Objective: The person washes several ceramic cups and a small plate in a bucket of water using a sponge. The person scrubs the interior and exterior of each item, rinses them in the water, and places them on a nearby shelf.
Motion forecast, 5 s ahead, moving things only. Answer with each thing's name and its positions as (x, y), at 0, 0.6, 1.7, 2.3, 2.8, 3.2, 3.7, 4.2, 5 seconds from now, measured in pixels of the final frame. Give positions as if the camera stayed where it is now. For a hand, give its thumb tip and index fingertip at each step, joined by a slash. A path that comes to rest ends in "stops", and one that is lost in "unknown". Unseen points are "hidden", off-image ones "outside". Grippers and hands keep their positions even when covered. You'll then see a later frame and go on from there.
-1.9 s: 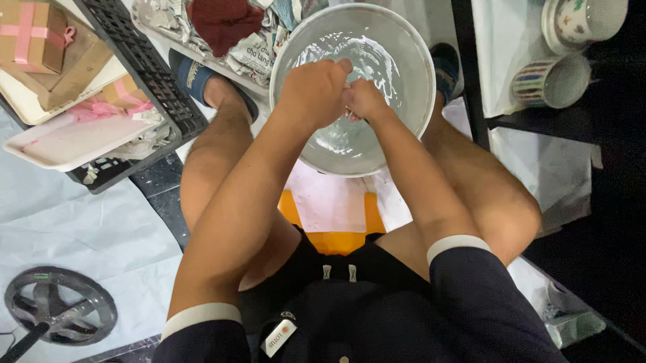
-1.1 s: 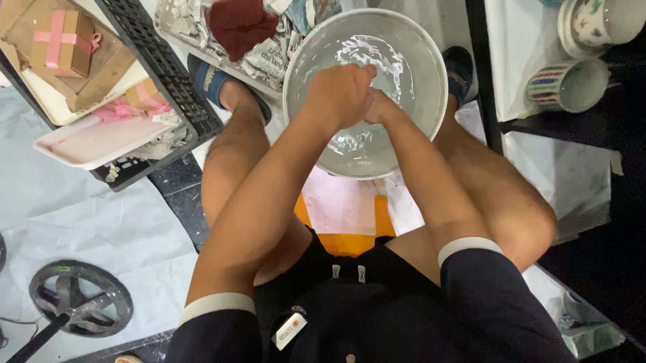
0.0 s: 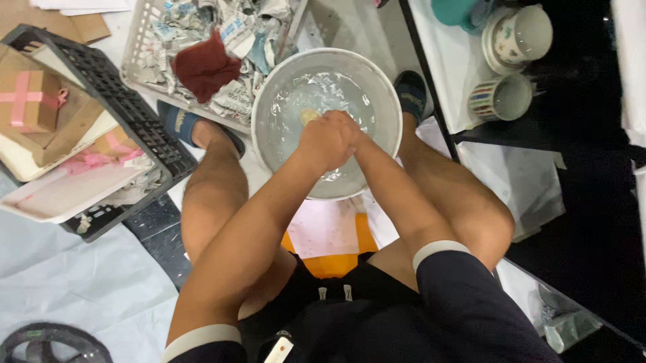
sponge brush with yellow handle: (309, 117) hidden hidden hidden hidden hidden hidden hidden (312, 102)
small ceramic plate: hidden hidden (328, 117) (329, 121) (330, 125) (332, 132) (332, 125) (329, 122) (326, 131)
left hand: (354, 149)/(342, 131) (341, 136)/(343, 124) (321, 128)/(314, 112) (315, 121)/(314, 112) (320, 125)/(317, 113) (318, 120)/(316, 115) (322, 126)/(316, 108) (315, 124)/(314, 113) (321, 120)/(314, 84)
right hand: (318, 124)/(316, 123) (319, 122)/(310, 120) (325, 124)/(324, 117) (317, 123)/(313, 109) (324, 125)/(325, 125) (327, 113)/(320, 119) (331, 128)/(340, 128) (328, 123)/(326, 123) (322, 122)/(315, 122)

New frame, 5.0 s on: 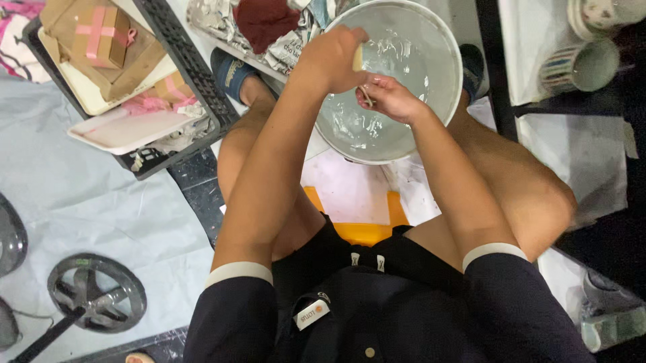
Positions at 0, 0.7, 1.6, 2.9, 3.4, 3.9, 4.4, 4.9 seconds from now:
striped ceramic cup: (579, 68) (579, 68) (579, 68) hidden hidden (432, 78) (371, 109) (375, 98)
sponge brush with yellow handle: (357, 58) (386, 53) (382, 48) (390, 61) (389, 64) (375, 60) (375, 52) (361, 48)
left hand: (365, 79)/(361, 40) (388, 74)/(387, 45) (381, 68)/(388, 32) (393, 77)/(397, 48) (392, 82)/(395, 49) (379, 74)/(378, 43) (379, 72)/(370, 39) (355, 64)/(352, 35)
right hand: (364, 86)/(356, 86) (385, 137)/(379, 118) (376, 139)/(349, 122) (530, 64)/(550, 70) (522, 69)/(527, 82) (432, 106)/(446, 97) (370, 109)/(369, 93) (379, 108)/(379, 100)

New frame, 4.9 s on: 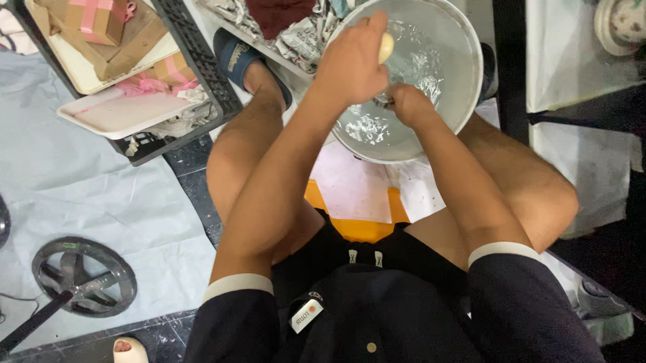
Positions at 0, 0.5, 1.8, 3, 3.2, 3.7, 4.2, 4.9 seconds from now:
striped ceramic cup: (385, 98) (410, 115) (438, 103) (424, 93) (417, 93) (400, 96) hidden hidden
sponge brush with yellow handle: (384, 47) (391, 79) (389, 97) (354, 93) (351, 93) (350, 82) (349, 81) (354, 78)
left hand: (376, 63)/(376, 33) (410, 114)/(397, 72) (408, 129)/(419, 66) (392, 113)/(400, 67) (397, 114)/(398, 66) (411, 62)/(388, 29) (401, 61)/(388, 34) (406, 63)/(396, 42)
right hand: (388, 108)/(389, 100) (414, 134)/(410, 121) (426, 125)/(423, 116) (391, 103)/(393, 108) (396, 94)/(395, 101) (409, 67)/(402, 81) (365, 111)/(366, 94) (374, 128)/(364, 116)

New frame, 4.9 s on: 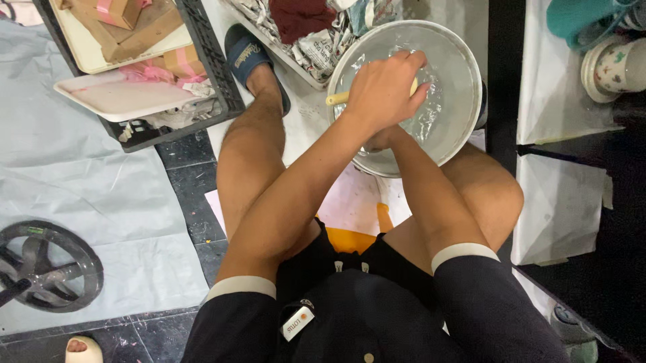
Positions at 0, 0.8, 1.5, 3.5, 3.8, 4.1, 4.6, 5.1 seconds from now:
striped ceramic cup: hidden (376, 139) hidden (385, 107) (383, 112) (366, 130) (376, 120) (393, 119)
sponge brush with yellow handle: (373, 92) (376, 95) (374, 95) hidden (368, 74) (369, 78) (357, 78) (340, 102)
left hand: (425, 87)/(419, 65) (425, 91)/(419, 72) (423, 94)/(414, 78) unknown
right hand: (371, 142)/(363, 129) (381, 150)/(373, 132) (362, 137)/(359, 116) (379, 116)/(383, 98) (394, 103)/(384, 100) (362, 140)/(364, 130) (379, 126)/(376, 121) (393, 145)/(384, 141)

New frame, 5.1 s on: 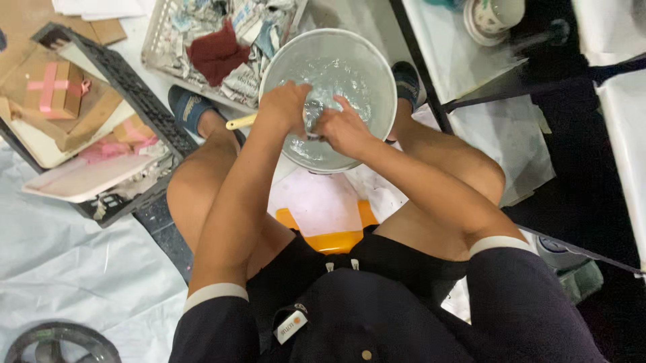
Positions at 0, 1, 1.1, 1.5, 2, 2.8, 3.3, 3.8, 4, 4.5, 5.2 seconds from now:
striped ceramic cup: (317, 116) (327, 103) (328, 103) (326, 113) (326, 123) (333, 119) (329, 117) (328, 94) (335, 93) (339, 95) (338, 98)
sponge brush with yellow handle: (264, 117) (288, 116) (288, 120) (290, 123) (279, 126) hidden hidden hidden hidden hidden hidden
left hand: (302, 138)/(308, 89) (323, 131)/(322, 86) (325, 135)/(320, 88) (325, 139)/(320, 95) (320, 146)/(316, 102) (303, 94)/(322, 50) (303, 93)/(314, 56) (309, 90)/(311, 79) (328, 92)/(317, 74) (330, 133)/(332, 69) (332, 128)/(340, 70)
right hand: (326, 138)/(318, 137) (340, 131)/(328, 133) (338, 130)/(324, 130) (331, 138)/(325, 137) (332, 148)/(330, 138) (323, 100)/(328, 110) (325, 113)/(332, 115) (333, 110)/(332, 109) (336, 114)/(337, 112) (340, 122)/(341, 121) (341, 123)/(338, 115)

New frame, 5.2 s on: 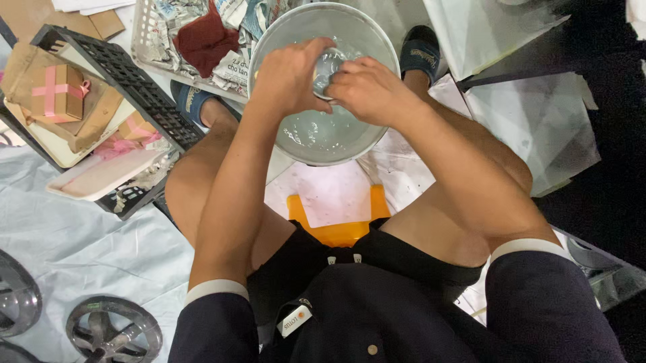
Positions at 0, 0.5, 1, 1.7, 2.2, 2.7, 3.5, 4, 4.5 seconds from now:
striped ceramic cup: (331, 77) (341, 71) (338, 74) (339, 77) (339, 81) (324, 95) (338, 65) (335, 65) (334, 69)
sponge brush with yellow handle: hidden (296, 82) (291, 86) (294, 93) (288, 91) (301, 57) (323, 107) hidden hidden
left hand: (328, 111)/(329, 43) (341, 97)/(333, 43) (336, 103)/(326, 53) (340, 105)/(325, 54) (339, 116)/(323, 62) (332, 54)/(306, 43) (312, 88)/(303, 76) (312, 85)/(311, 80) (314, 82)/(323, 84)
right hand: (338, 104)/(334, 96) (349, 102)/(341, 100) (353, 104)/(339, 104) (355, 107)/(343, 105) (349, 109)/(345, 108) (332, 94)/(323, 94) (348, 43)/(340, 45) (340, 50)/(330, 53) (335, 54)/(326, 58)

